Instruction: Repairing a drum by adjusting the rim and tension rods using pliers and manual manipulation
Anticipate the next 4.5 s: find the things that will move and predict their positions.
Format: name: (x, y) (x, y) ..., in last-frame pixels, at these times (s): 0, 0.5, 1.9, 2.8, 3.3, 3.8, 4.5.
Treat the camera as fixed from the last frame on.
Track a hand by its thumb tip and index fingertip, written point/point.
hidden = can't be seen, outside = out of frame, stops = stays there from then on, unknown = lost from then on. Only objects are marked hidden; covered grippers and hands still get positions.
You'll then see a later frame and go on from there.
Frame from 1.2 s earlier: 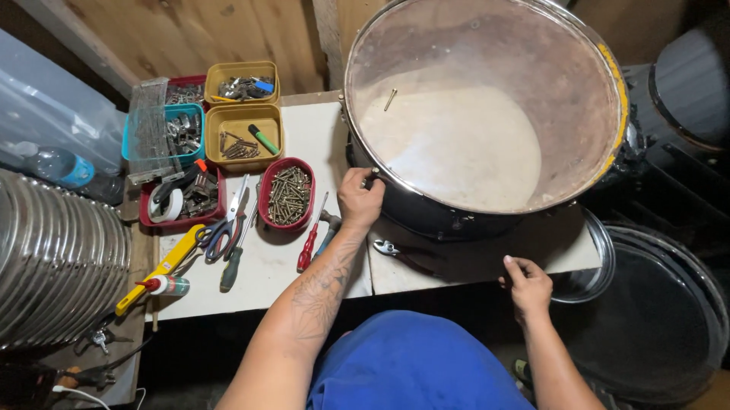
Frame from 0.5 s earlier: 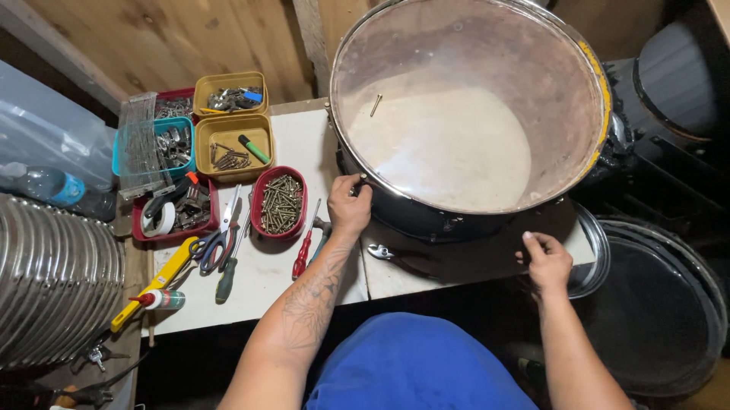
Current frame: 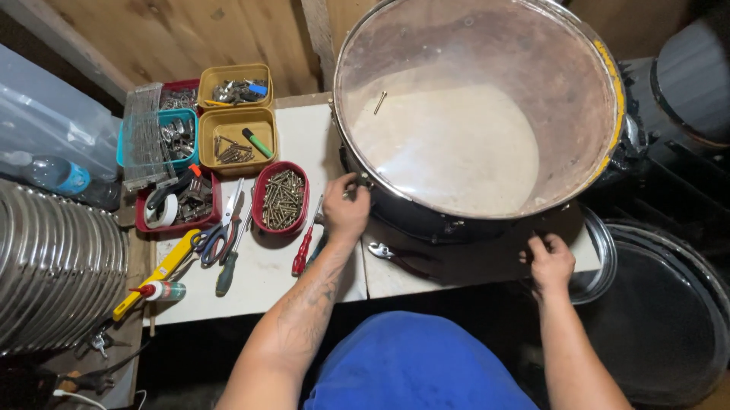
metal drum tension rod: (457, 224) (457, 224) (457, 224) (476, 226) (476, 225) (475, 224) (480, 224)
left hand: (365, 191)/(359, 179) (384, 93)/(380, 97) (379, 189)/(373, 198) (375, 147)/(358, 148) (381, 161)/(358, 157) (386, 161)/(366, 159) (388, 162)/(366, 162)
right hand: (532, 237)/(536, 239) (507, 249)/(513, 257) (536, 231)/(542, 235) (454, 239)/(469, 253) (452, 236)/(465, 253) (454, 236)/(467, 249) (463, 230)/(475, 231)

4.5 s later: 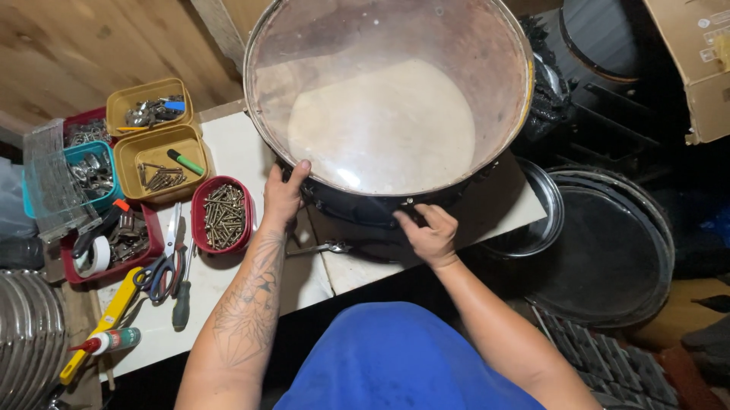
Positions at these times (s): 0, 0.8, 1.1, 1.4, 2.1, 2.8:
right hand: (402, 211)/(412, 209) (396, 216)/(414, 230) (398, 216)/(414, 227) (405, 218)/(419, 224) (406, 207)/(412, 212) (404, 208)/(412, 207)

